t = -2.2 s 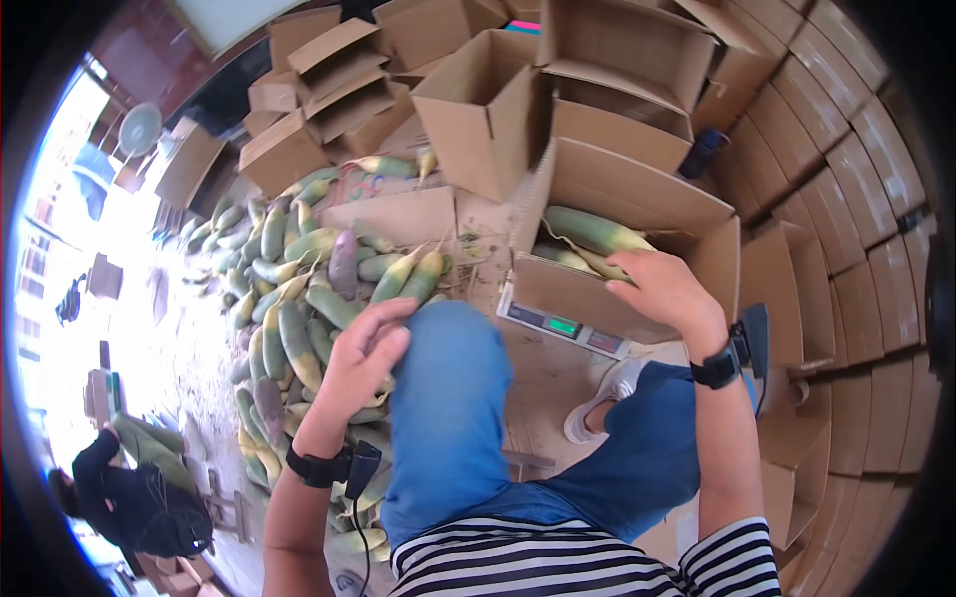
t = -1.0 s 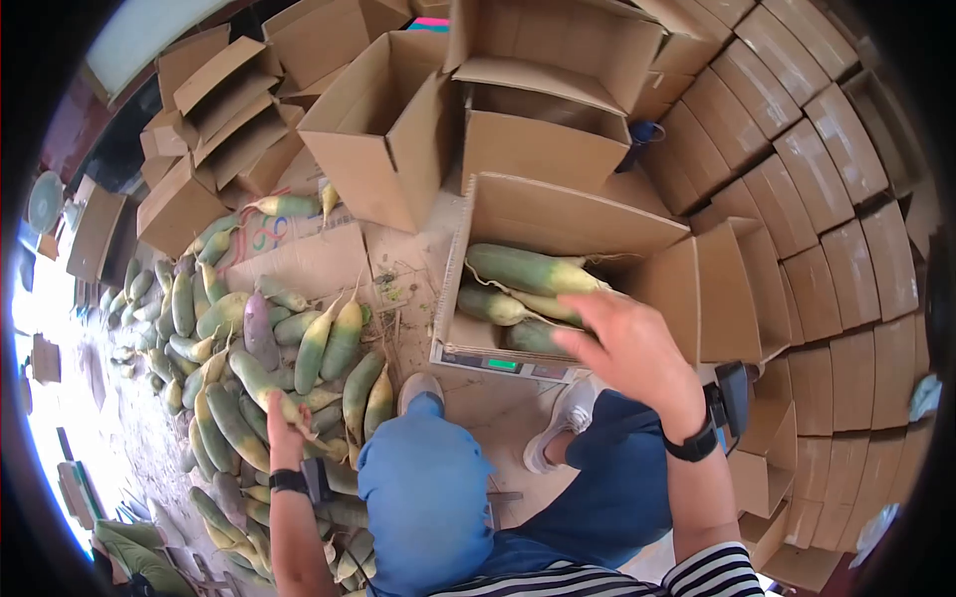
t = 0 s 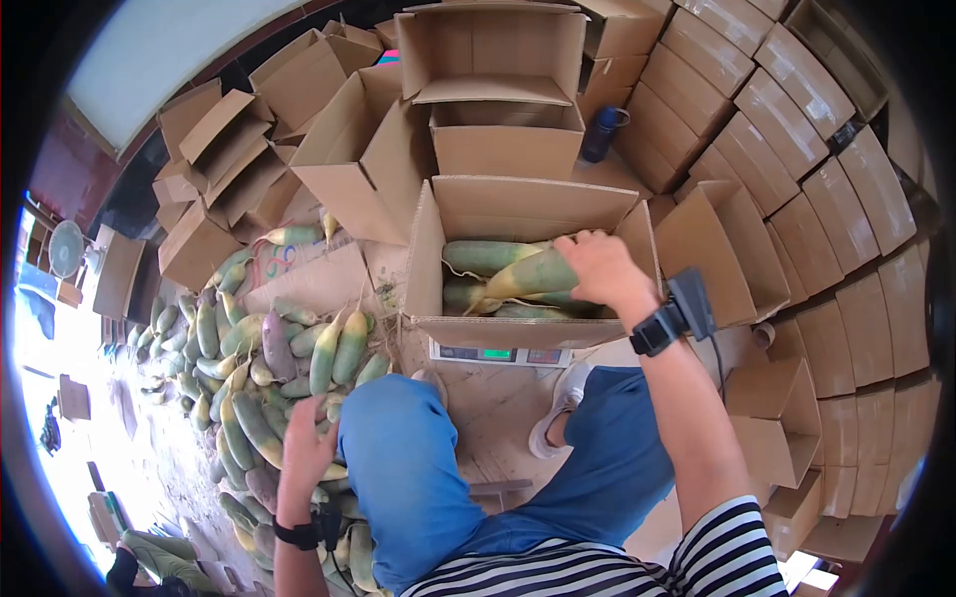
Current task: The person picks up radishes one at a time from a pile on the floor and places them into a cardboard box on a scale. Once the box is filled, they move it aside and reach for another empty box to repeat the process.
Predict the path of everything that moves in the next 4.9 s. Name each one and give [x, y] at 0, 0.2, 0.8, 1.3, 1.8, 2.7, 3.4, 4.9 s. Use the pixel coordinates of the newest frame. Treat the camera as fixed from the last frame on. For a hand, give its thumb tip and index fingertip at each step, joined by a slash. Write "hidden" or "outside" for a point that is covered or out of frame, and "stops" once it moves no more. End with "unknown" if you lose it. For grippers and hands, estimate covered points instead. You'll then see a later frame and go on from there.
green radish: [535, 275] [504, 303] [515, 310] stops
green radish: hidden hidden hidden [366, 437] [360, 428] [472, 214] [497, 290] [508, 289]
left hand: [339, 427]/[323, 397] [346, 447]/[339, 431] [373, 496]/[367, 488] [389, 484]/[379, 481] [392, 450]/[367, 452] [433, 416]/[377, 313] [394, 449]/[366, 407] unknown
right hand: [577, 289]/[567, 250] [546, 297]/[545, 270] [542, 293]/[542, 265] [528, 304]/[521, 273] [519, 305]/[512, 273] [459, 315]/[453, 218] [523, 302]/[524, 270] [541, 279]/[540, 260]

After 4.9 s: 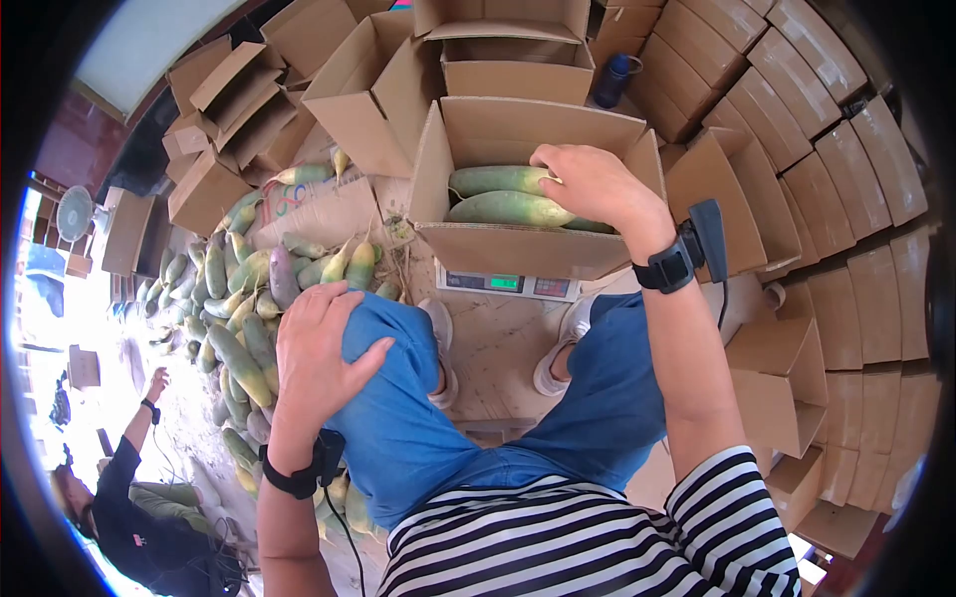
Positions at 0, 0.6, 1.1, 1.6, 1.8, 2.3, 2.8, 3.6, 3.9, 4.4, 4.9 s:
open cardboard box: [532, 188] [532, 188] [537, 192] [667, 269] [726, 369] [650, 518] [674, 496] stops
open cardboard box: [777, 376] [777, 376] [777, 376] [777, 376] [777, 376] [777, 376] [798, 383] [748, 318] [630, 153] [533, 158] [528, 172]
right hand: [545, 182]/[544, 166] [676, 132]/[684, 135] [648, 186]/[659, 196] [761, 329]/[764, 343] [769, 452]/[766, 463] [675, 574]/[672, 583] [787, 418]/[803, 404] [764, 376]/[775, 362] [631, 239]/[631, 233] [485, 207]/[488, 188] unknown

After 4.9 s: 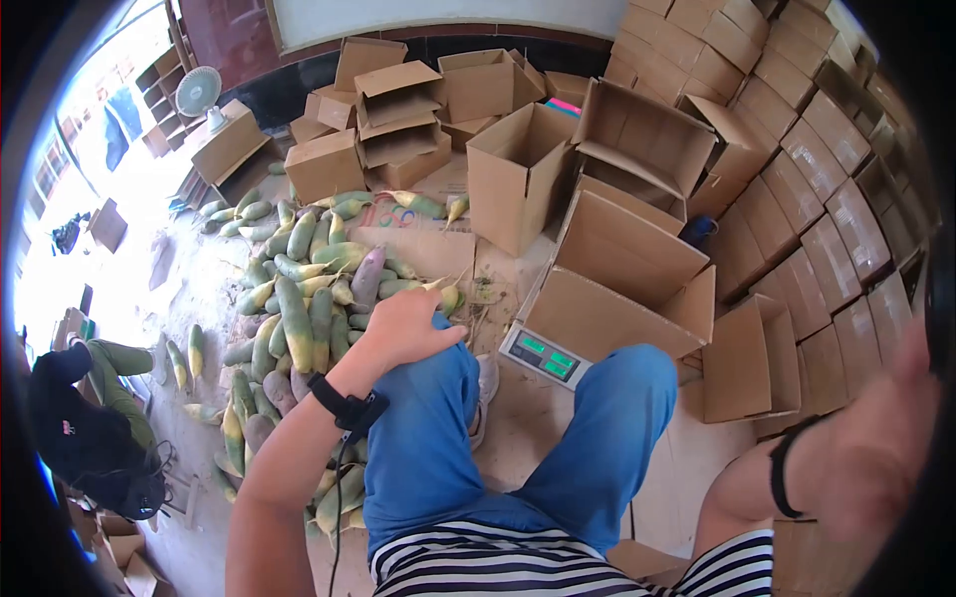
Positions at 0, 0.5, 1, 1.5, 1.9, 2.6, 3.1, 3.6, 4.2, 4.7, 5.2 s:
green radish: hidden hidden hidden [350, 483] [331, 430] [608, 243] hidden hidden hidden hidden hidden
green radish: hidden hidden [420, 410] [420, 410] [420, 410] [420, 410] [425, 412] [390, 338] [651, 258] [612, 310] hidden
left hand: [460, 334]/[434, 313] [412, 346]/[398, 316] [310, 432]/[296, 427] [355, 501]/[338, 481] [344, 456]/[318, 431] [403, 372]/[386, 364] [434, 404]/[403, 397] [388, 345]/[369, 325] [505, 385]/[507, 323] [508, 375]/[507, 315] [501, 382]/[495, 327]

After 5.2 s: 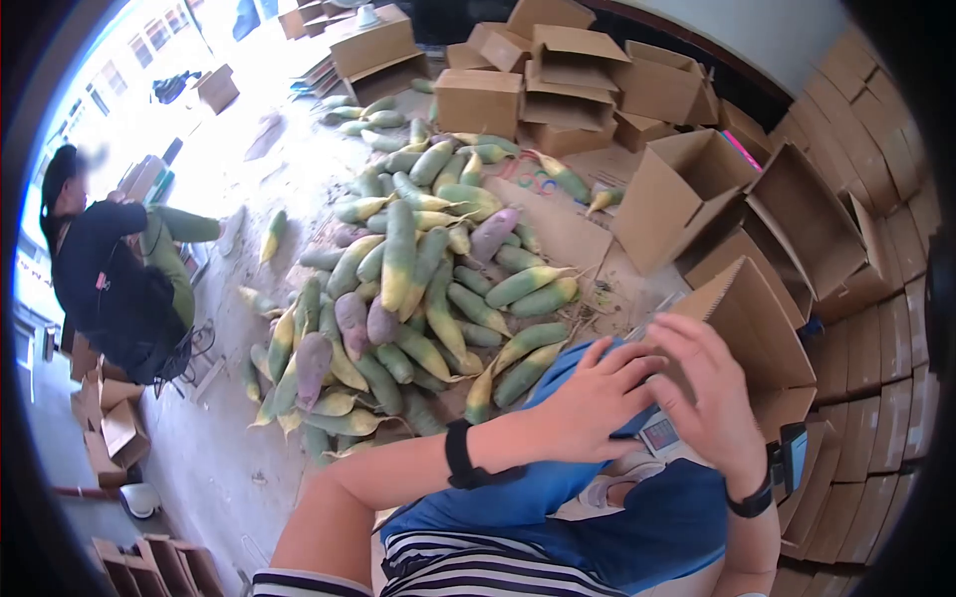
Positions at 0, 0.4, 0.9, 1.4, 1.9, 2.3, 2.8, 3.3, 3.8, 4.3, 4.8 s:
purple radish: [312, 369] [312, 369] [344, 361] [688, 351] [782, 352] [773, 395] stops
green radish: hidden [396, 447] [396, 447] [396, 447] [396, 447] [396, 447] [396, 447] [396, 447] [388, 435] [499, 346] [794, 333]
left hand: [631, 439]/[656, 383] [345, 362]/[323, 339] [352, 377]/[333, 357] [639, 394]/[627, 279] [612, 460]/[643, 362] [612, 459]/[642, 365] [582, 421]/[592, 370] [385, 463]/[379, 445] [392, 467]/[381, 443] [494, 396]/[494, 354] [524, 391]/[524, 358]
right hand: [664, 374]/[664, 329] [574, 394]/[581, 353] [567, 382]/[574, 355] [620, 400]/[668, 315] [746, 372]/[776, 351] [740, 379]/[748, 361] [681, 395]/[683, 357] [654, 410]/[644, 379] [654, 397]/[642, 370] [666, 398]/[663, 351] [815, 359]/[828, 342]

